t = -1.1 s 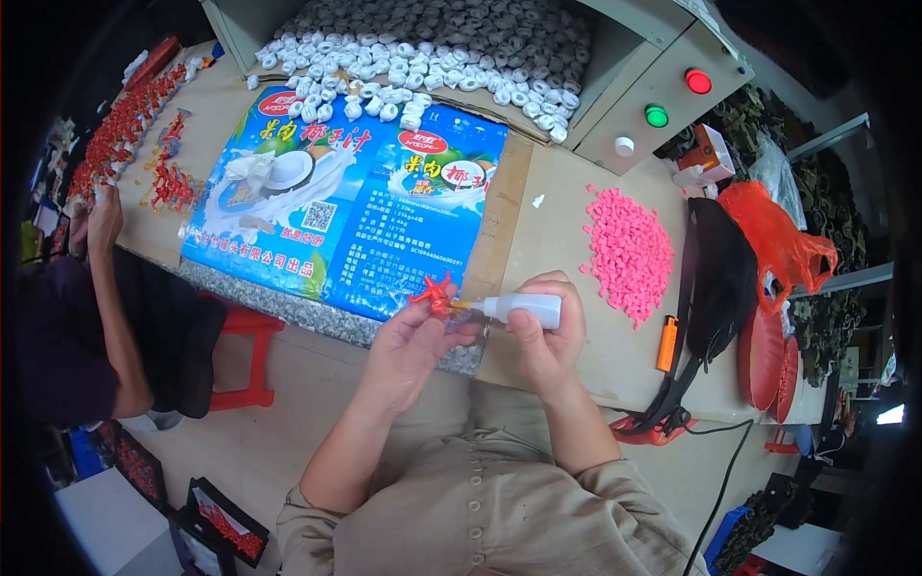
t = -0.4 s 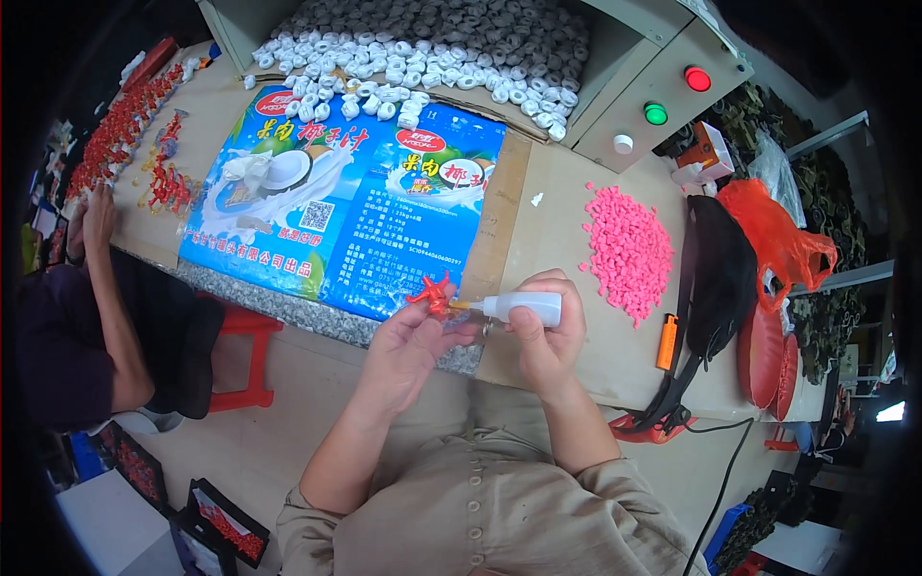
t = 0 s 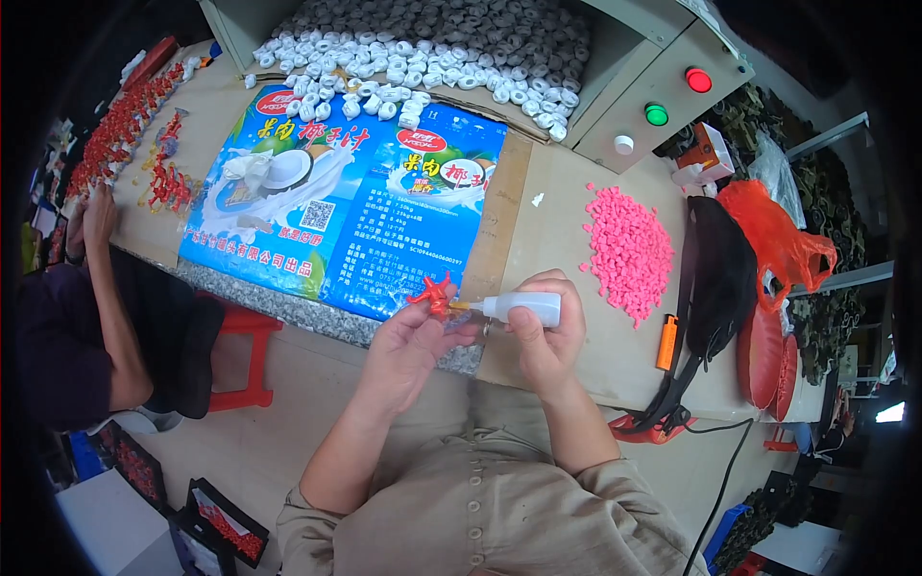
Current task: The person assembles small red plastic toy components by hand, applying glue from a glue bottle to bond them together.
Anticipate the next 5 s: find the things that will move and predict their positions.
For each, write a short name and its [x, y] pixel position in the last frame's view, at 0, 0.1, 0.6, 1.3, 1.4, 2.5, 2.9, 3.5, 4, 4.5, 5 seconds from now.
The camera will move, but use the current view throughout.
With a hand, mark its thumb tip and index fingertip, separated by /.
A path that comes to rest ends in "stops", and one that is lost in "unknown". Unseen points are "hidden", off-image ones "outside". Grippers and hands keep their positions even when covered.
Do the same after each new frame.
red toy figure with clear base: [436, 297] [437, 297] [424, 302] [446, 310] [447, 310] [461, 303] [460, 291] [460, 294] [459, 296] [479, 294] [491, 267]
white glue bottle with yellow nozzle: [519, 307] [517, 307] [543, 291] [538, 294] [537, 293] [544, 294] [543, 294] [541, 296] [541, 296] [568, 292] [583, 317]
left hand: [433, 320]/[452, 291] [436, 322]/[454, 292] [430, 327]/[441, 287] [457, 334]/[451, 289] [456, 334]/[450, 290] [461, 330]/[459, 289] [459, 326]/[461, 287] [457, 328]/[460, 290] [458, 331]/[459, 288] [489, 329]/[468, 291] [500, 306]/[485, 274]
right hand: [514, 313]/[527, 293] [512, 313]/[525, 293] [574, 280]/[555, 282] [564, 281]/[545, 285] [564, 282]/[546, 286] [572, 283]/[555, 285] [572, 283]/[554, 287] [571, 284]/[553, 289] [570, 284]/[551, 291] [599, 286]/[576, 286] [581, 318]/[600, 304]

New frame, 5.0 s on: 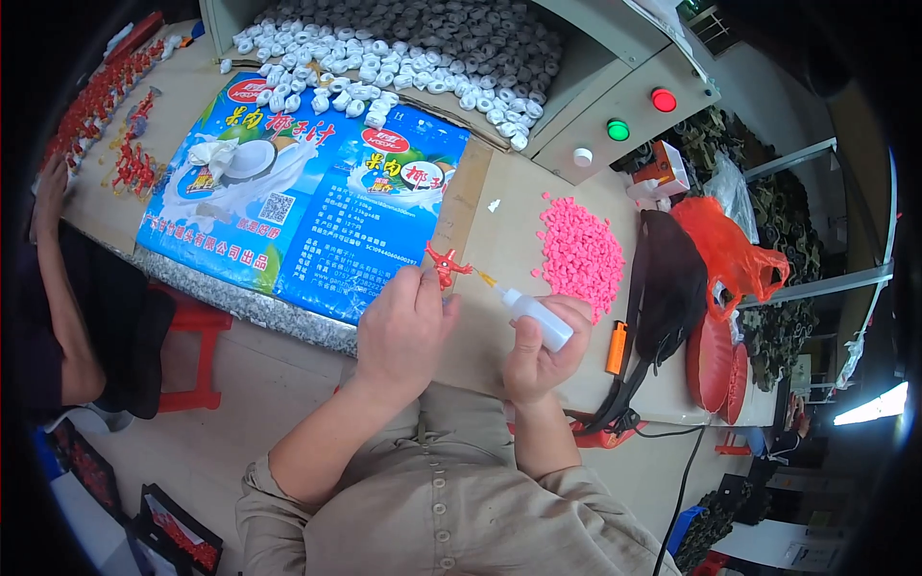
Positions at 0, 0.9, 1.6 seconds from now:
white glue bottle with yellow nozzle: [536, 318] hidden [552, 274]
left hand: [452, 307]/[439, 274] [444, 312]/[431, 281] [432, 298]/[415, 269]

